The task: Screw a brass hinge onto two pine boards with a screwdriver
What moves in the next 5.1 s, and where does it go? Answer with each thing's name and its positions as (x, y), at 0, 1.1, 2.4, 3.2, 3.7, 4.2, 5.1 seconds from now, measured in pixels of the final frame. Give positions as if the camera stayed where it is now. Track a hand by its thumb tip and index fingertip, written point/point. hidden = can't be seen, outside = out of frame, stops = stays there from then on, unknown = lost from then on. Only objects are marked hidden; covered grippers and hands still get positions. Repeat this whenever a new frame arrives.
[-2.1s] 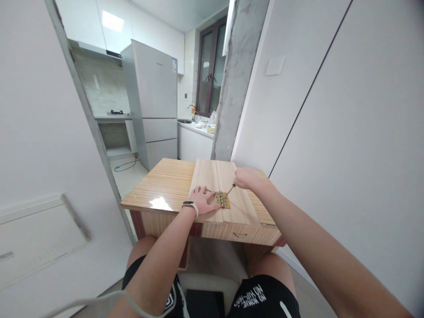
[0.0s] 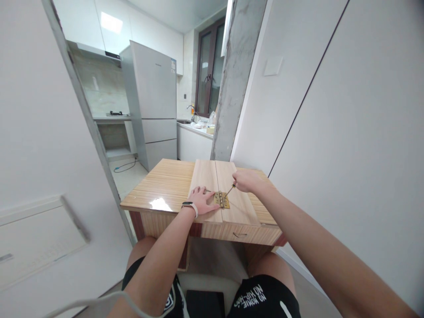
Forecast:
yellow and black screwdriver: (234, 185) (234, 185) hidden (242, 183) (248, 196) (252, 198) (251, 200)
small metal screw: hidden hidden hidden (204, 192) (206, 192) (212, 190) (218, 195)
left hand: (220, 207)/(215, 193) (219, 207)/(215, 193) (219, 207)/(215, 193) (209, 196)/(207, 186) (205, 195)/(207, 195) (209, 190)/(213, 189) (218, 197)/(220, 196)

